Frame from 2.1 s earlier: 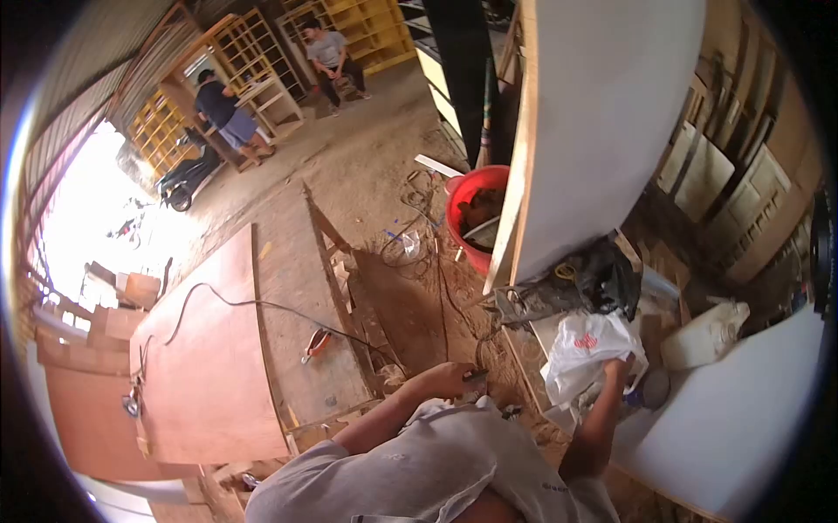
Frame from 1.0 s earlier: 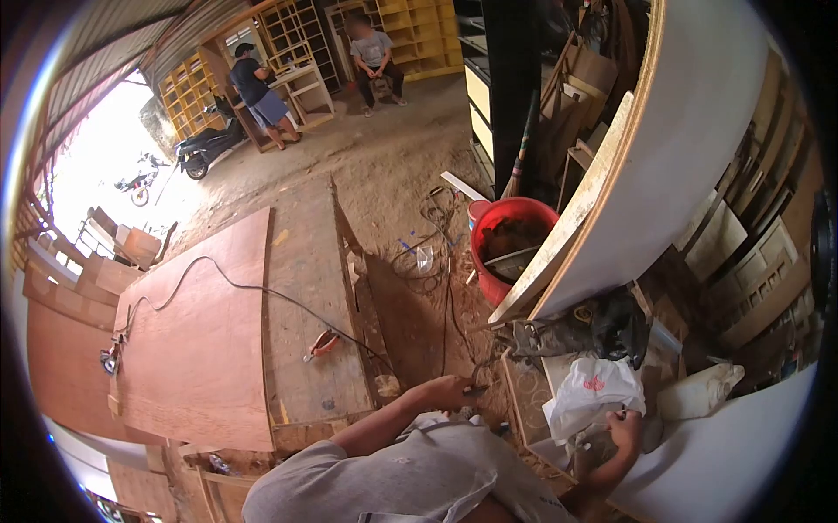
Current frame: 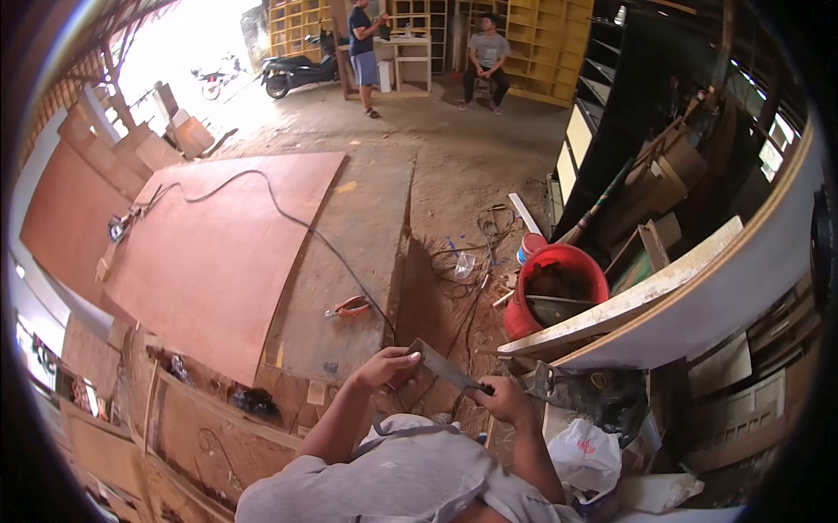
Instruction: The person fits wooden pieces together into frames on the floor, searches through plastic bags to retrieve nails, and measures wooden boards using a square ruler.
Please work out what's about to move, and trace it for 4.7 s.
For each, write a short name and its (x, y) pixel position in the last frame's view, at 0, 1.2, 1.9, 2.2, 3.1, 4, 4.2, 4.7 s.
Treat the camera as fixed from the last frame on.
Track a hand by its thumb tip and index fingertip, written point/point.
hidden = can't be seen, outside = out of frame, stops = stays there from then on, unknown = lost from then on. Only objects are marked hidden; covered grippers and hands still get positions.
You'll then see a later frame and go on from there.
metal try square: (443, 367) (400, 453) (466, 456) (474, 461) (442, 450) (450, 446) (454, 446) (468, 407)
small dark pen-like tool: (484, 388) (488, 421) (623, 450) (623, 444) hidden hidden (644, 424) (552, 400)
left hand: (420, 351)/(420, 369) (350, 461)/(355, 465) (450, 462)/(442, 463) (465, 470)/(452, 467) (444, 461)/(430, 451) (454, 458)/(439, 450) (457, 456)/(443, 448) (461, 420)/(460, 426)
right hand: (467, 393)/(477, 396) (470, 425)/(475, 429) (615, 447)/(614, 447) (619, 444)/(620, 441) (622, 391)/(631, 387) (626, 416)/(628, 416) (638, 424)/(638, 428) (533, 402)/(519, 404)

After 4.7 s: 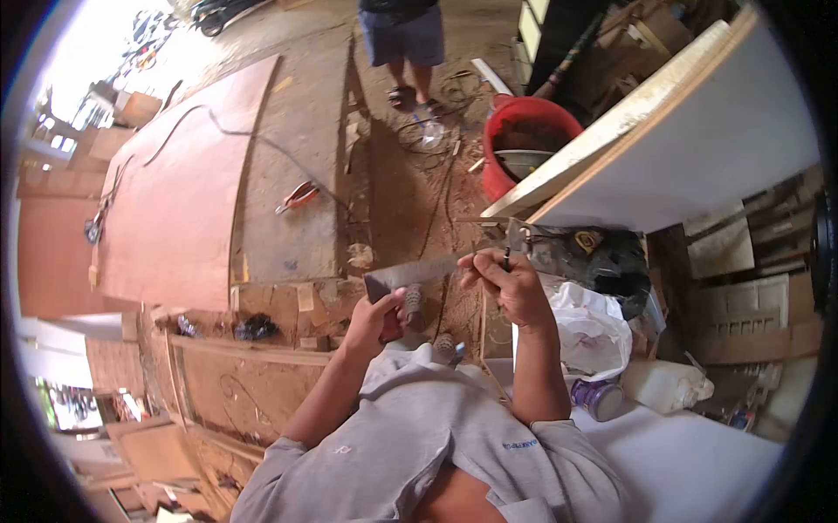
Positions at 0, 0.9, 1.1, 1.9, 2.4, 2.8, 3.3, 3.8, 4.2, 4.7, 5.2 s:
metal try square: (409, 273) (385, 251) (385, 252) (361, 296) (337, 324) (307, 306) (237, 245) (193, 242) (204, 230) (219, 129) (244, 115)
large black plastic bag: (619, 272) (619, 272) (619, 272) (619, 267) (646, 258) (669, 254) (349, 270) (239, 253) (248, 254) (243, 226) (243, 226)
small black plastic bag: (289, 91) (289, 91) (289, 91) (289, 91) (289, 91) (289, 91) (289, 91) (289, 91) (289, 91) (291, 89) (291, 109)
small dark pen-like tool: (507, 255) (470, 276) hidden hidden hidden hidden hidden hidden hidden hidden hidden
left hand: (402, 290)/(404, 299) (389, 287)/(378, 291) (391, 289)/(379, 294) (376, 323)/(373, 327) (354, 350)/(344, 353) (328, 335)/(322, 342) (264, 277)/(253, 279) (212, 257)/(204, 263) (218, 247)/(210, 248) (236, 127)/(229, 135) (261, 116)/(251, 119)
right hand: (479, 257)/(464, 263) (445, 285)/(431, 289) (513, 256)/(504, 251) (611, 256)/(626, 266) (659, 234)/(655, 240) (696, 243)/(709, 220) (329, 294)/(325, 278) (234, 240)/(219, 246) (240, 140)/(239, 134) (273, 109)/(274, 108) (298, 102)/(298, 98)

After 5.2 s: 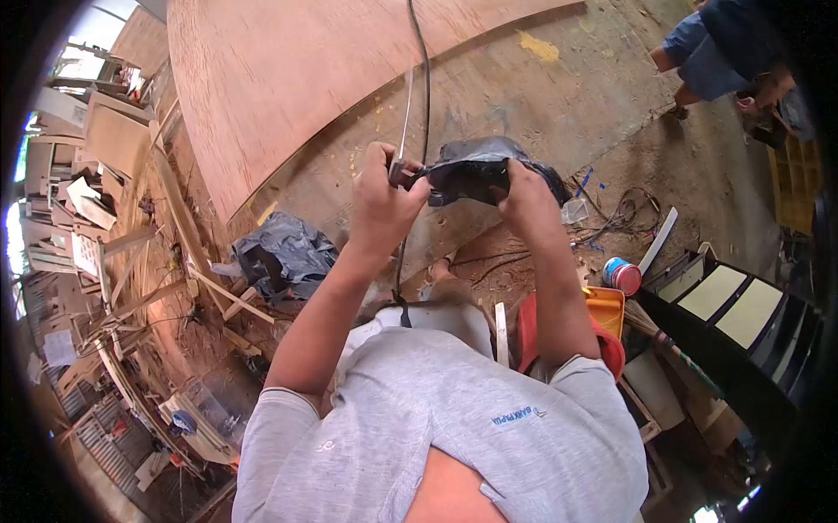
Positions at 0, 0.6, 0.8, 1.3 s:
metal try square: (405, 128) (375, 140) (280, 180) (183, 268)
small black plastic bag: (484, 173) (499, 174) (485, 188) (511, 175)
left hand: (423, 177)/(402, 165) (411, 196)/(372, 186) (314, 244)/(286, 247) (215, 318)/(204, 324)
right hand: (499, 192)/(509, 177) (500, 184)/(501, 161) (498, 166)/(499, 151) (498, 200)/(508, 182)

